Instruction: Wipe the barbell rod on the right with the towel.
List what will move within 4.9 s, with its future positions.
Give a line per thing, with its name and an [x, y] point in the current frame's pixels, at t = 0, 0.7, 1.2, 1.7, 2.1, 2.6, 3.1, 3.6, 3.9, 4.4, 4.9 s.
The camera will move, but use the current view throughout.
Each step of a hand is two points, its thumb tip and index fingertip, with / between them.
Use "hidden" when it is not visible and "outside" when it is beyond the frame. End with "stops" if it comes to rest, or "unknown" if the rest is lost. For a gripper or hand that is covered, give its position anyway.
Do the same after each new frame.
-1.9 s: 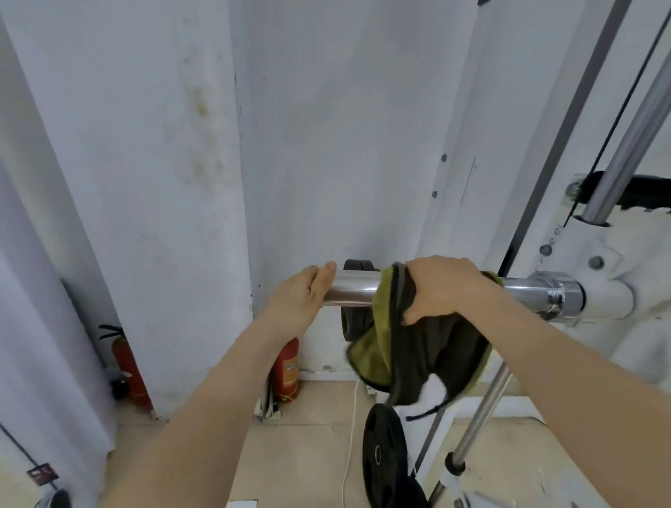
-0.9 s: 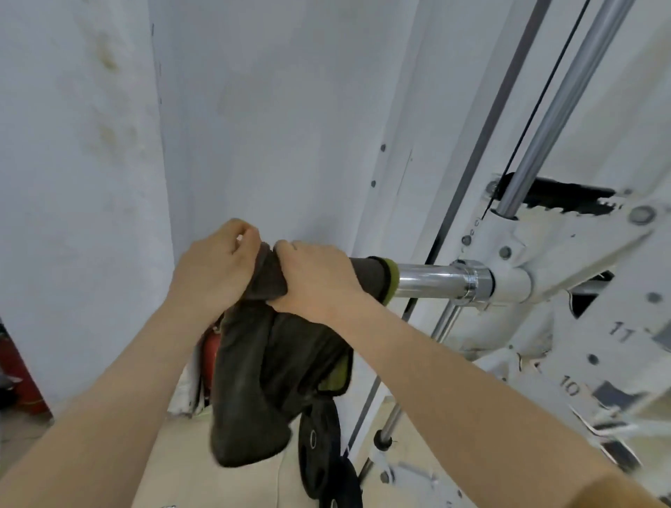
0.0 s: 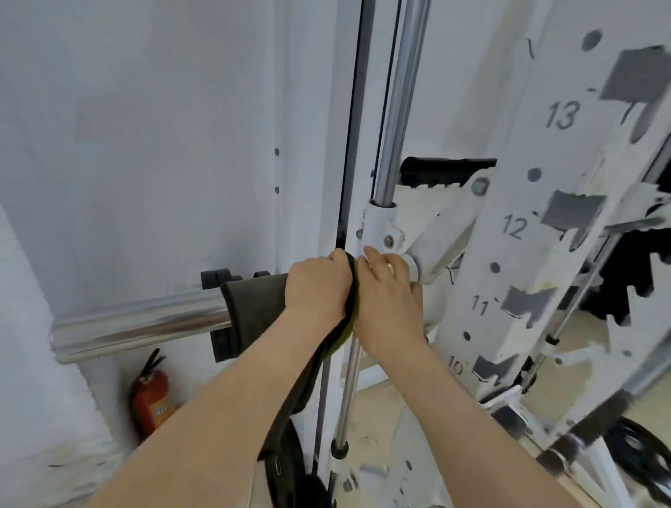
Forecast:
green and gray towel: [267, 314] [139, 387] [161, 421] outside [261, 416] [324, 422] [383, 420] [341, 332] [360, 303] [320, 342] [322, 339]
left hand: [337, 288]/[331, 267] [157, 334]/[159, 297] [74, 317]/[116, 336] [162, 345]/[178, 392] [276, 279]/[283, 312] [271, 344]/[251, 355] [349, 369]/[354, 356] [343, 221]/[353, 212] [365, 314]/[371, 242] [296, 257]/[265, 282] [347, 267]/[322, 275]
right hand: [363, 294]/[361, 251] [360, 297]/[356, 265] [358, 302]/[350, 261] [148, 462]/[165, 403] [274, 417]/[269, 403] [377, 358]/[359, 354] [360, 319]/[370, 336] [378, 296]/[385, 245] [363, 321]/[385, 262] [334, 302]/[357, 251] [335, 335]/[343, 318]

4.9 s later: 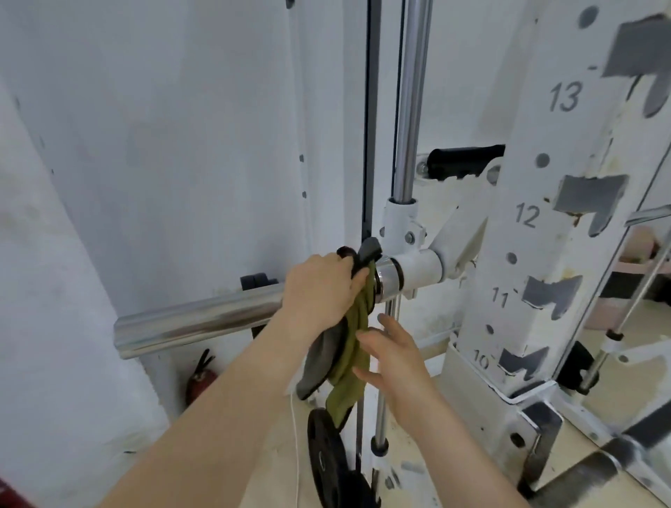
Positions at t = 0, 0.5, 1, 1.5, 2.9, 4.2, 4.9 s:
green and gray towel: [346, 335] [286, 342] [275, 324] [229, 334] outside [648, 221] [632, 266]
left hand: [366, 265]/[344, 274] [159, 294]/[152, 335] [142, 326]/[163, 328] [136, 344]/[147, 333] outside [663, 212]/[646, 194] [624, 224]/[614, 210]
right hand: [357, 331]/[366, 315] [302, 263]/[301, 277] [319, 266]/[317, 280] [214, 281]/[221, 299] outside [652, 149]/[638, 128] [603, 210]/[611, 215]

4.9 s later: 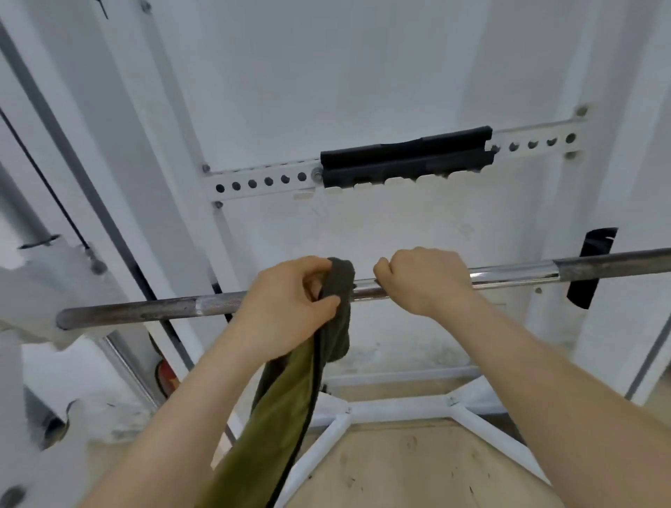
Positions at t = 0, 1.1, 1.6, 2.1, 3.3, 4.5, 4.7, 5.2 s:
green and gray towel: [294, 377] [307, 329] [300, 350] [212, 361] [387, 345] [155, 376] [196, 382] [534, 339]
left hand: [339, 297]/[340, 269] [368, 300]/[371, 290] [361, 307]/[361, 307] [240, 296]/[215, 300] [393, 285]/[391, 289] [154, 314]/[144, 320] [217, 307]/[214, 309] [506, 303]/[509, 242]
right hand: [393, 261]/[396, 272] [398, 264]/[395, 279] [333, 234]/[326, 243] [203, 257]/[220, 291] [411, 288]/[427, 287] [164, 309]/[160, 291] [233, 304]/[227, 282] [571, 301]/[545, 250]

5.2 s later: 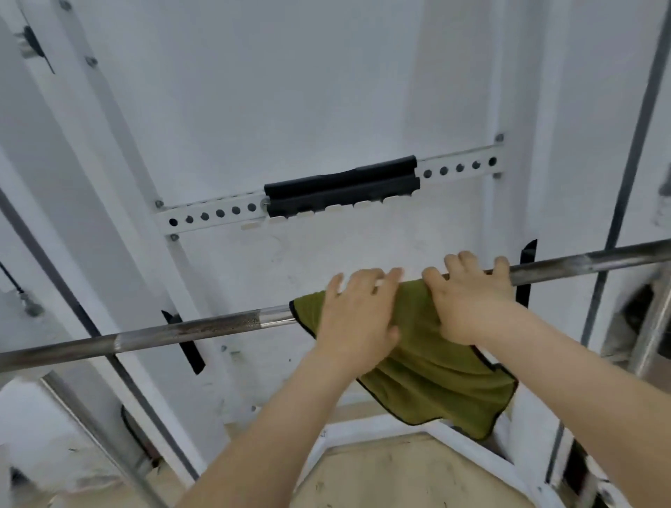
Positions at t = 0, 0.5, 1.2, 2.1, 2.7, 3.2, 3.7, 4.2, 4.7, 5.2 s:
green and gray towel: [419, 351] [357, 364] [490, 338] [550, 333] [668, 321] [659, 308] [610, 318] [591, 314] [541, 344] [591, 316]
left hand: [394, 320]/[393, 266] [337, 281]/[341, 284] [398, 268]/[385, 291] [451, 253]/[442, 279] [578, 282]/[570, 264] [579, 276]/[581, 234] [527, 288]/[545, 263] [446, 250]/[441, 261] [469, 274]/[464, 281] [570, 299]/[577, 249]
right hand: [449, 315]/[432, 270] [328, 305]/[347, 293] [487, 253]/[515, 278] [465, 257]/[484, 282] [621, 233]/[636, 258] [593, 243]/[599, 265] [568, 253]/[566, 267] [502, 281]/[507, 272] [519, 279]/[538, 277] [579, 277]/[601, 270]

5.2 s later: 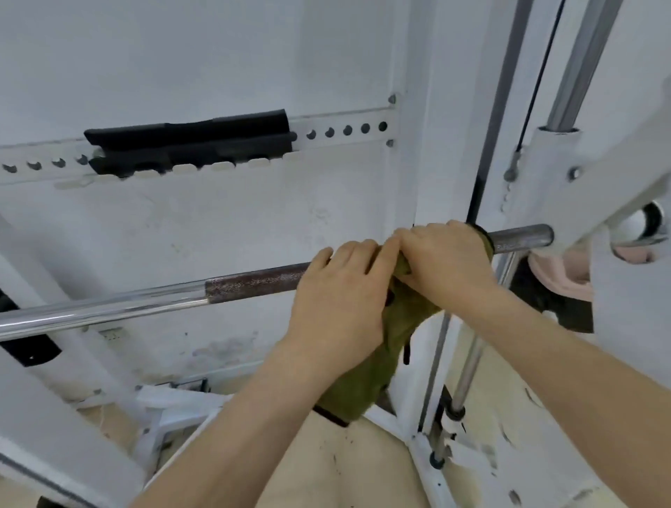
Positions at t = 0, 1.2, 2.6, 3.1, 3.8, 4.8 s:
green and gray towel: [393, 319] [411, 279] [17, 401] outside outside outside
left hand: [368, 302]/[385, 243] [375, 261]/[374, 255] [14, 311]/outside outside outside outside
right hand: [401, 270]/[414, 266] [443, 242]/[436, 245] outside outside outside outside

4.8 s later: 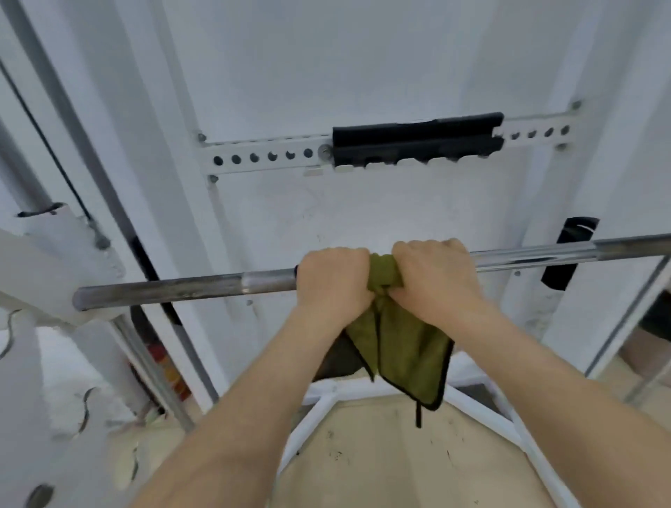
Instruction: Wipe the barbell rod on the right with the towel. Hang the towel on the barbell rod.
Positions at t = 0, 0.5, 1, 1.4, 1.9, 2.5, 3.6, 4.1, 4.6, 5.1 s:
green and gray towel: [393, 330] [438, 332] [392, 347] [254, 393] outside hidden outside outside outside outside
left hand: [369, 274]/[360, 273] [352, 288]/[354, 292] [290, 301]/[300, 303] [104, 380]/[117, 382] unknown
right hand: [391, 276]/[404, 268] [531, 264]/[533, 272] [436, 278]/[445, 302] [320, 373]/[366, 381] unknown

